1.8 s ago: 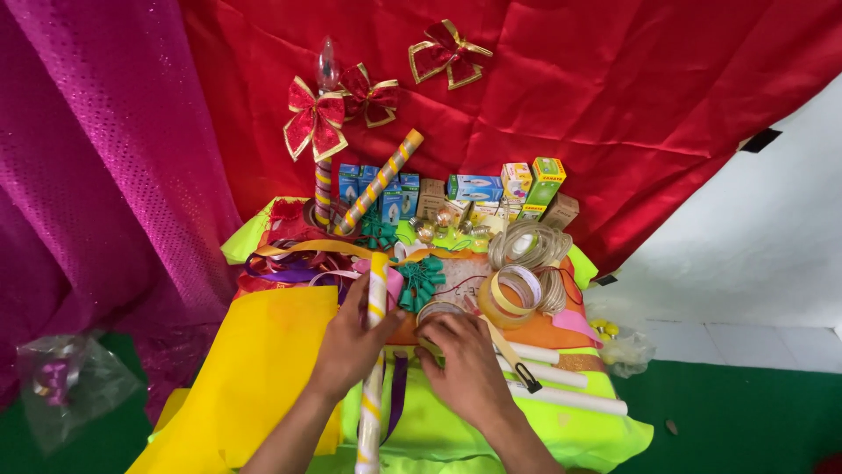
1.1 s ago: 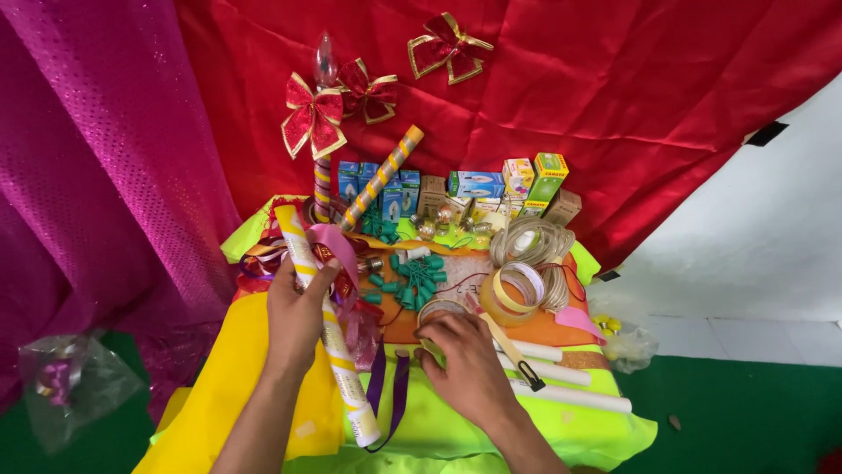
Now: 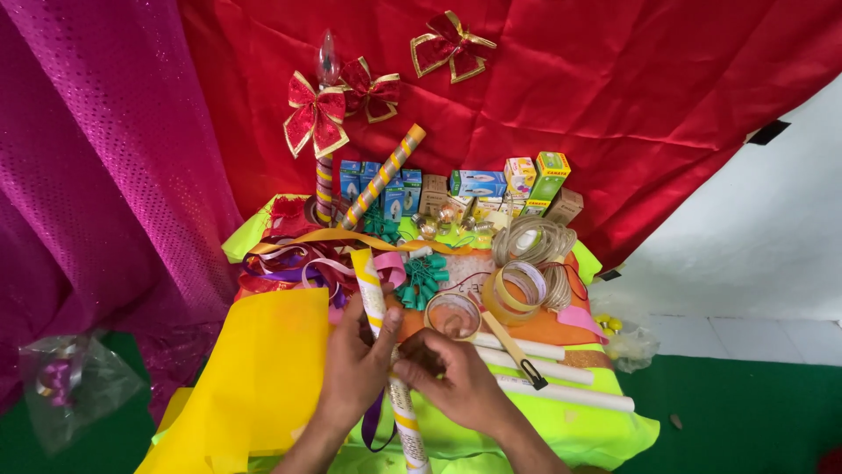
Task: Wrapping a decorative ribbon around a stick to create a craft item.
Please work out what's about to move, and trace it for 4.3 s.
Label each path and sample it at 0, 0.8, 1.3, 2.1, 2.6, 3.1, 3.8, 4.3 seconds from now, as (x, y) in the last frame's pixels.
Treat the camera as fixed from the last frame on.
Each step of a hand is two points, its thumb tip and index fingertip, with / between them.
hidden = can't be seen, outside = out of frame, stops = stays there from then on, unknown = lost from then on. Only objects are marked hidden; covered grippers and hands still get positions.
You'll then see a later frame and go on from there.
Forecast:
white stick with yellow spiral stripe: (392, 362) (403, 351) (412, 343) (422, 336) (457, 314) (459, 315) (510, 293) (549, 281)
left hand: (399, 311)/(393, 290) (387, 311)/(397, 305) (386, 312)/(387, 295) (383, 337)/(364, 343) (328, 313)/(321, 298) (329, 305)/(336, 284) (330, 302)/(322, 286) (393, 324)/(387, 326)
right hand: (393, 368)/(399, 367) (384, 374)/(410, 392) (393, 366)/(398, 365) (404, 355)/(407, 355) (431, 341)/(433, 328) (432, 333)/(433, 329) (480, 304)/(480, 303) (516, 289)/(514, 290)

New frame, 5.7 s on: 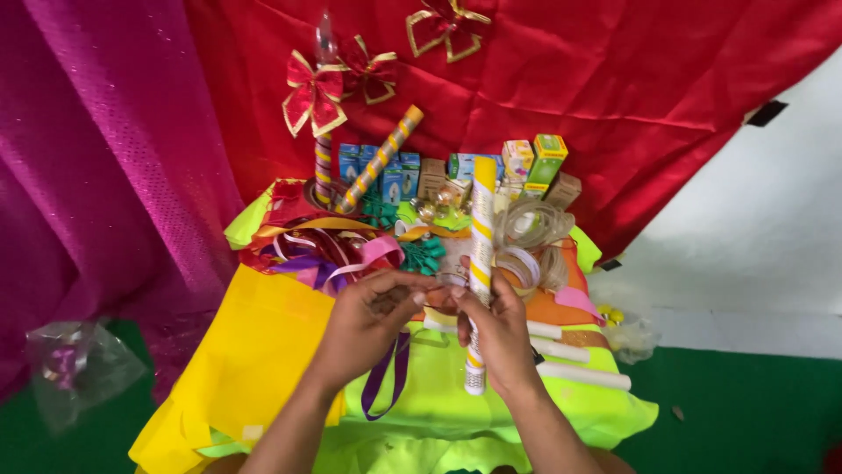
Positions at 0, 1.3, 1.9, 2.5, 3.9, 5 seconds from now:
white stick with yellow spiral stripe: (480, 274) (455, 263) (492, 254) (545, 253) (498, 262) (419, 221)
thin red cord: (441, 286) (324, 185) (456, 222) (438, 239) (456, 285) (463, 288)
left hand: (425, 298)/(436, 284) (318, 135)/(313, 128) (443, 209)/(442, 197) (353, 231)/(358, 233) (433, 301)/(444, 301) (404, 311)/(431, 307)
right hand: (454, 291)/(460, 261) (432, 280)/(436, 265) (471, 261)/(464, 250) (502, 252)/(505, 256) (509, 258)/(472, 250) (512, 270)/(514, 255)

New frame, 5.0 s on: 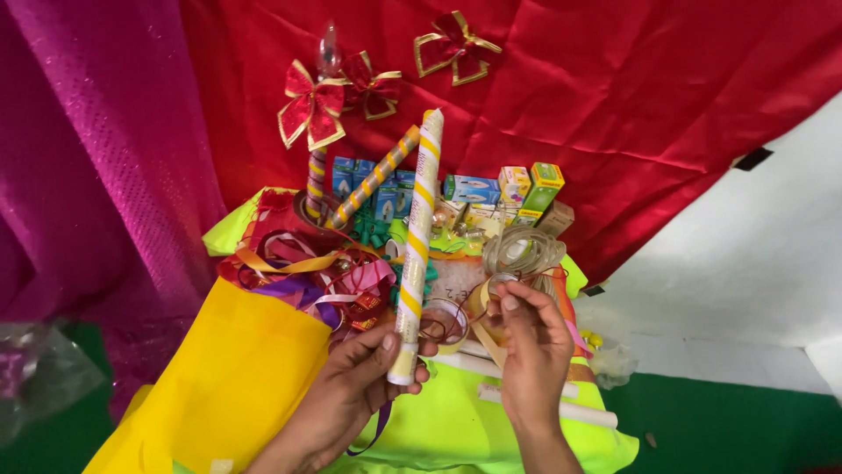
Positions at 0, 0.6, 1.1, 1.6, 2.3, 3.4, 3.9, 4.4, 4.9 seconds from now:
white stick with yellow spiral stripe: (417, 248) (426, 248) (474, 265) (477, 326) (446, 329) (417, 388) (406, 393) (387, 385) (382, 381)
thin red cord: (460, 323) (442, 333) (427, 343) (426, 360) (420, 361) (439, 418) (436, 430) (426, 416) (428, 417)
left hand: (396, 343)/(425, 339) (412, 349)/(432, 337) (392, 344)/(397, 307) (388, 350)/(403, 315) (371, 319)/(360, 281) (410, 336)/(427, 338) (402, 332)/(419, 333) (401, 324)/(413, 339) (384, 314)/(403, 331)
right hand: (509, 303)/(511, 287) (455, 329)/(453, 305) (440, 332)/(454, 297) (441, 331)/(425, 318) (424, 337)/(434, 308) (431, 340)/(427, 329) (417, 347)/(424, 343) (411, 347)/(417, 343) (417, 344)/(421, 341)

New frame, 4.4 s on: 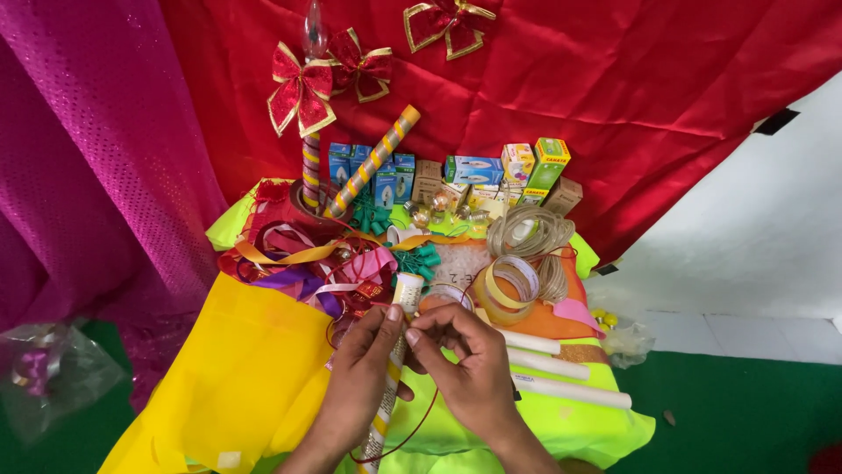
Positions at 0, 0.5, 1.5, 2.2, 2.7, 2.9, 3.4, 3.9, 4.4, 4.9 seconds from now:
white stick with yellow spiral stripe: (389, 375) (384, 372) (375, 369) (406, 364) (406, 345) (411, 348) (399, 335) (406, 346) (400, 352) (395, 363)
thin red cord: (429, 406) (431, 407) (397, 391) (387, 424) (407, 412) (398, 370) (402, 394) (408, 390) (404, 391) (418, 390)
left hand: (402, 313)/(415, 328) (383, 303)/(404, 320) (358, 304)/(398, 311) (377, 304)/(386, 315) (369, 299)/(365, 305) (373, 301)/(360, 317) (367, 298)/(363, 307) (371, 300)/(375, 294) (357, 296)/(369, 277) (352, 292)/(375, 272)
right hand: (412, 337)/(418, 332) (418, 333)/(422, 330) (390, 354)/(386, 350) (390, 362)/(394, 340) (394, 347)/(405, 328) (367, 364)/(407, 346) (396, 340)/(399, 335) (411, 334)/(414, 329) stops

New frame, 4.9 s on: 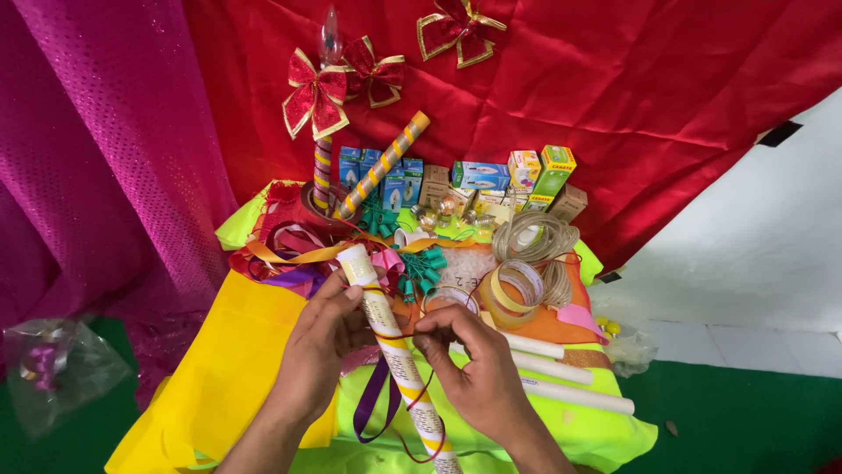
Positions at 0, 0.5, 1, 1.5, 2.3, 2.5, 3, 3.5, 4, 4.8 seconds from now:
white stick with yellow spiral stripe: (401, 362) (396, 361) (396, 361) (408, 361) (406, 348) (405, 343) (408, 340) (400, 331) stops
thin red cord: (424, 388) (427, 390) (427, 390) (440, 404) (437, 385) (434, 395) (448, 441) (393, 322) (403, 335) (397, 336)
left hand: (360, 291)/(383, 272) (350, 289)/(369, 271) (346, 288)/(366, 272) (352, 291)/(367, 277) (364, 297)/(371, 288) (363, 296)/(370, 286) (362, 294)/(365, 284) (339, 290)/(343, 280) (332, 288)/(337, 283) (319, 285)/(323, 278)
right hand: (420, 338)/(418, 331) (421, 349)/(421, 351) (422, 350)/(424, 353) (408, 363)/(419, 365) (428, 325)/(423, 314) (397, 355)/(409, 313) (398, 349)/(406, 319) (384, 350)/(405, 350) (411, 338)/(413, 345) (393, 345)/(405, 351)

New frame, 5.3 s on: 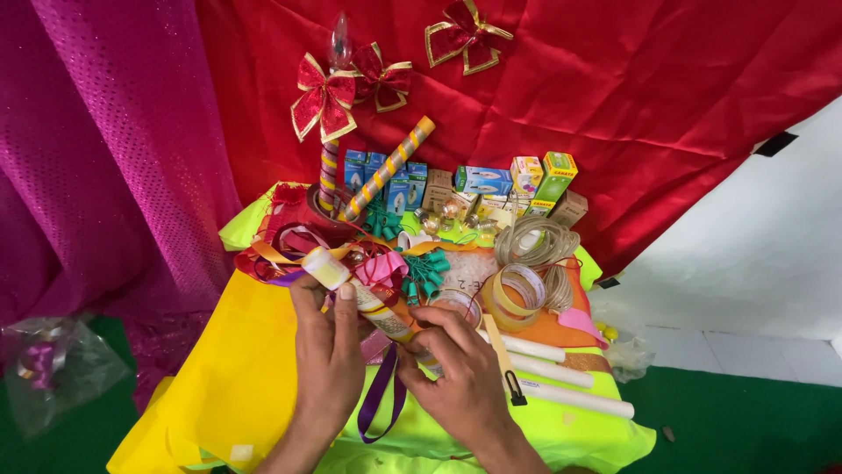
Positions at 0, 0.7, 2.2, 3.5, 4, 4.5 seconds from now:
white stick with yellow spiral stripe: (399, 332) (383, 336) (370, 352) (406, 296) (361, 274) (341, 282)
thin red cord: (401, 340) (399, 357) (428, 400) (460, 350) (442, 337) (449, 309)
left hand: (345, 292)/(343, 284) (332, 283)/(349, 256) (309, 272)/(340, 245) (325, 285)/(312, 254) (285, 277)/(273, 258) (269, 266)/(256, 264)
right hand: (403, 346)/(416, 347) (399, 365)/(412, 353) (407, 388)/(418, 377) (425, 330)/(413, 319) (418, 351)/(407, 340) (462, 316)/(451, 309)

